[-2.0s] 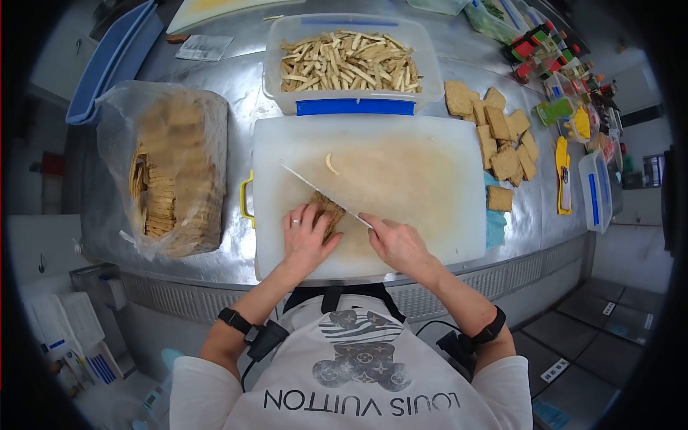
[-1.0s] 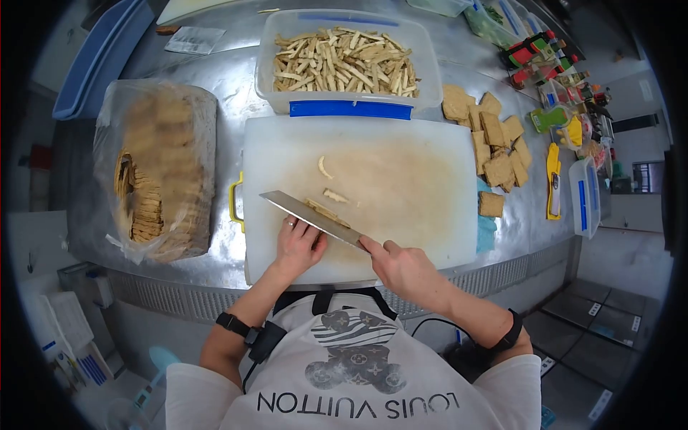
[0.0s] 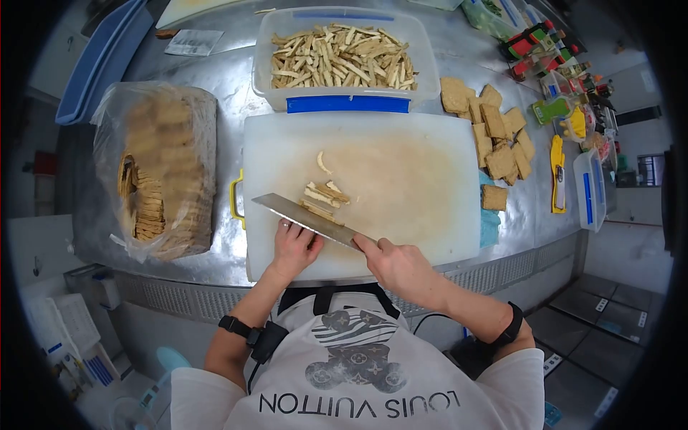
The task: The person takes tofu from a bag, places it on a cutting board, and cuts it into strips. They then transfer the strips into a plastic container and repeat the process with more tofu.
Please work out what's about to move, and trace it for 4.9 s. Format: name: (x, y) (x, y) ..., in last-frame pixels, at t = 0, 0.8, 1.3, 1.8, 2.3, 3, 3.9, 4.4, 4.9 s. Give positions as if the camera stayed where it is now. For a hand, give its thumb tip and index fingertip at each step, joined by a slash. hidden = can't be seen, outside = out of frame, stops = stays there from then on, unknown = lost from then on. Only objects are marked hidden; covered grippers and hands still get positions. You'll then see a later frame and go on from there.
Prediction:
cleaver with wooden handle: (307, 219) (300, 207) (297, 211) (299, 215) (297, 221) (290, 224) (323, 203) (314, 211) (297, 210)
bunch of cut tofu strips: (324, 198) (324, 198) (324, 198) (324, 198) (324, 198) (324, 198) (341, 192) (331, 192) (331, 192)
left hand: (316, 235)/(317, 223) (316, 236)/(315, 225) (314, 238)/(314, 229) (311, 244)/(312, 232) (310, 243)/(311, 233) (307, 247)/(308, 237) (310, 237)/(314, 224) (318, 235)/(319, 222) (316, 235)/(317, 224)
right hand: (370, 258)/(359, 237) (360, 246)/(349, 226) (360, 247)/(350, 229) (363, 251)/(352, 232) (361, 256)/(350, 236) (349, 259)/(341, 241) (378, 239)/(369, 222) (371, 247)/(360, 229) (358, 245)/(347, 225)

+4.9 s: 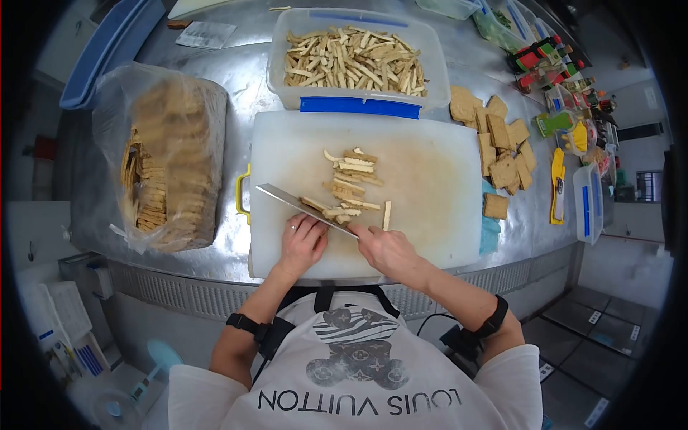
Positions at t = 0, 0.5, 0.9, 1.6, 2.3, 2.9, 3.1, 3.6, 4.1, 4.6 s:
cleaver with wooden handle: (305, 209) (305, 210) (307, 210) (309, 216) (311, 211) (318, 209) (316, 226) (301, 219) (302, 223) (302, 227)
small stack of tofu slabs: (314, 217) (312, 218) (311, 222) (309, 220) (308, 220) (311, 226) (308, 229) (302, 227) stops
left hand: (322, 235)/(324, 223) (321, 234)/(322, 225) (311, 241)/(314, 231) (311, 232)/(317, 225) (311, 230)/(316, 225) (316, 245)/(310, 229) (312, 248)/(310, 237) (311, 240)/(311, 231) (303, 242)/(307, 234) (302, 241)/(304, 235)
right hand: (364, 245)/(355, 226) (361, 245)/(352, 228) (361, 242)/(355, 228) (367, 250)/(358, 233) (363, 246)/(357, 233) (369, 253)/(360, 235) (369, 260)/(359, 242) (358, 253)/(348, 235) (361, 258)/(352, 242) (361, 260)/(351, 245)

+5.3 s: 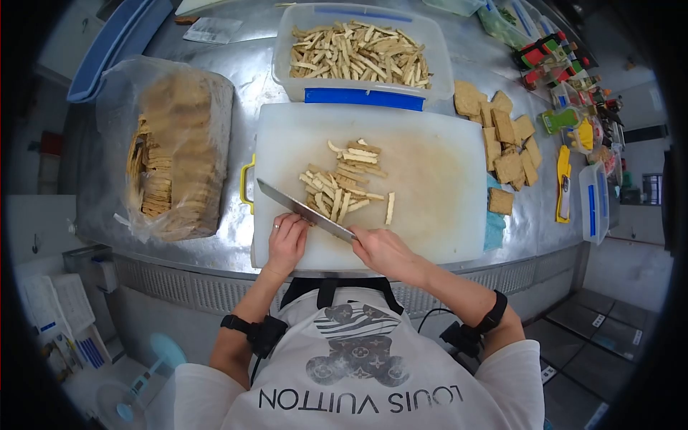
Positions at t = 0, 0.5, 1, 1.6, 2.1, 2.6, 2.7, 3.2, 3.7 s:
cleaver with wooden handle: (305, 211) (424, 175) (391, 185) (384, 128) (417, 39) (443, 195) (431, 191) (360, 178) (393, 104)
bunch of cut tofu strips: (342, 183) (354, 169) (354, 164) (366, 73) (350, 37) hidden hidden hidden hidden
few loose tofu strips: hidden hidden hidden hidden (403, 44) (432, 201) (419, 193) (346, 188) (376, 83)
left hand: (304, 227)/(305, 224) (335, 198)/(332, 185) (370, 201)/(345, 154) (375, 96)/(347, 50) (340, 142)/(332, 118) (346, 236)/(349, 188) (348, 212)/(339, 166) (357, 178)/(325, 146) (391, 119)/(394, 76)
right hand: (356, 245)/(351, 235) (437, 225)/(435, 231) (400, 227)/(399, 230) (396, 156)/(397, 162) (426, 100)/(423, 101) (451, 241)/(447, 240) (440, 238)/(437, 237) (383, 222)/(380, 225) (408, 158)/(404, 156)

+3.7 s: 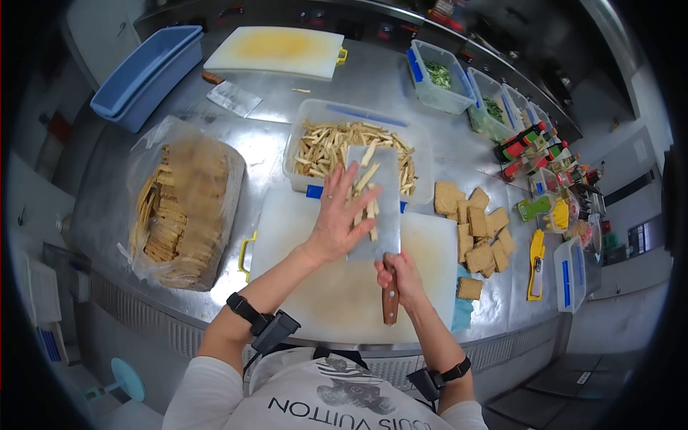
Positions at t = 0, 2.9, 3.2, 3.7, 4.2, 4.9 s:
cleaver with wooden handle: (378, 210) (321, 254) (334, 248) stops
thick stack of tofu slabs: hidden hidden (161, 255) (164, 244) stops
left hand: (374, 227)/(380, 192) (165, 254)/(165, 242) (165, 272)/(164, 238) (166, 261)/(168, 233) (166, 262)/(169, 233) (164, 256)/(168, 235)
right hand: (385, 255)/(382, 253) (351, 291)/(351, 290) (364, 287)/(360, 287) stops

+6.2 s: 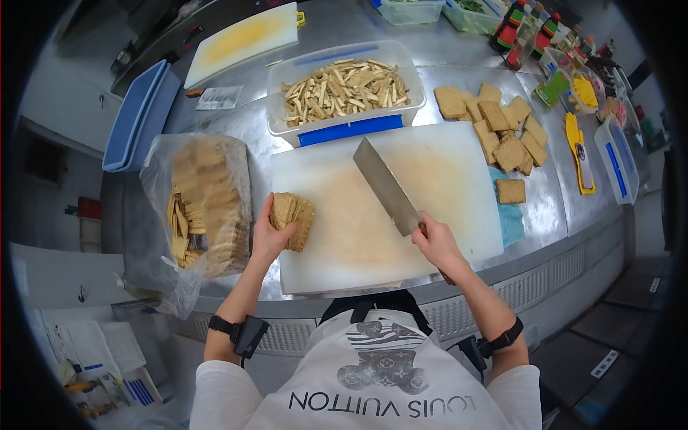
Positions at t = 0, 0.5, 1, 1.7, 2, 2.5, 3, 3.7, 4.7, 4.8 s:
cleaver with wooden handle: (387, 188) (401, 198) (385, 203) (380, 207) (376, 197) (373, 198) (372, 202) (365, 207) stops
small stack of tofu slabs: hidden (382, 214) (380, 216) (379, 218) (380, 214) (378, 215) (377, 216) (371, 222) stops
left hand: (295, 225)/(273, 195) (389, 230)/(380, 206) (387, 228)/(390, 211) (383, 230)/(386, 214) (385, 230)/(385, 216) (383, 231)/(384, 217) (381, 233)/(381, 219) (376, 235)/(378, 219) (375, 236)/(374, 224) (374, 238)/(375, 225)
right hand: (415, 227)/(416, 226) (433, 239)/(428, 222) (434, 245)/(429, 225) (432, 247)/(424, 229) (420, 236)/(414, 219) (420, 235)/(413, 218) (419, 239)/(411, 219) (412, 244)/(405, 227) (409, 246)/(400, 229) (406, 239)/(400, 224)

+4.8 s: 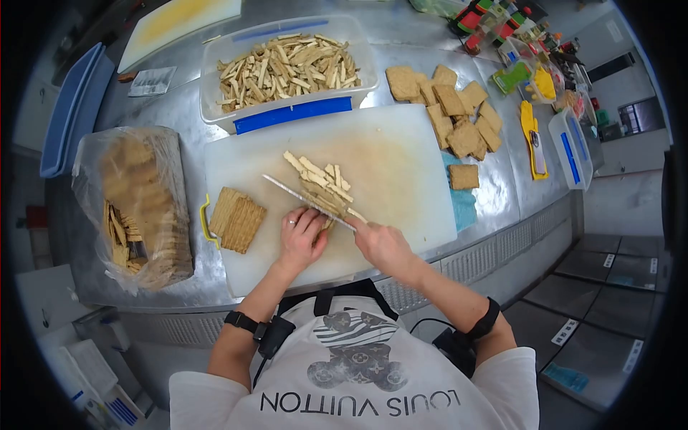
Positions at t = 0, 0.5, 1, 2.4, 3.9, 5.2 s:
cleaver with wooden handle: (308, 201) (309, 207) (310, 199) (309, 220) (327, 204) (327, 214)
small stack of tofu slabs: (317, 216) (316, 220) (321, 223) (311, 230) hidden hidden
left hand: (323, 232)/(323, 219) (321, 233)/(322, 220) (327, 240)/(324, 222) (320, 240)/(320, 226) (331, 229)/(334, 211) (329, 231)/(332, 218)
right hand: (359, 234)/(351, 217) (361, 245)/(351, 227) (358, 235)/(349, 217) (367, 256)/(356, 239) (378, 244)/(369, 226) (378, 245)/(368, 227)

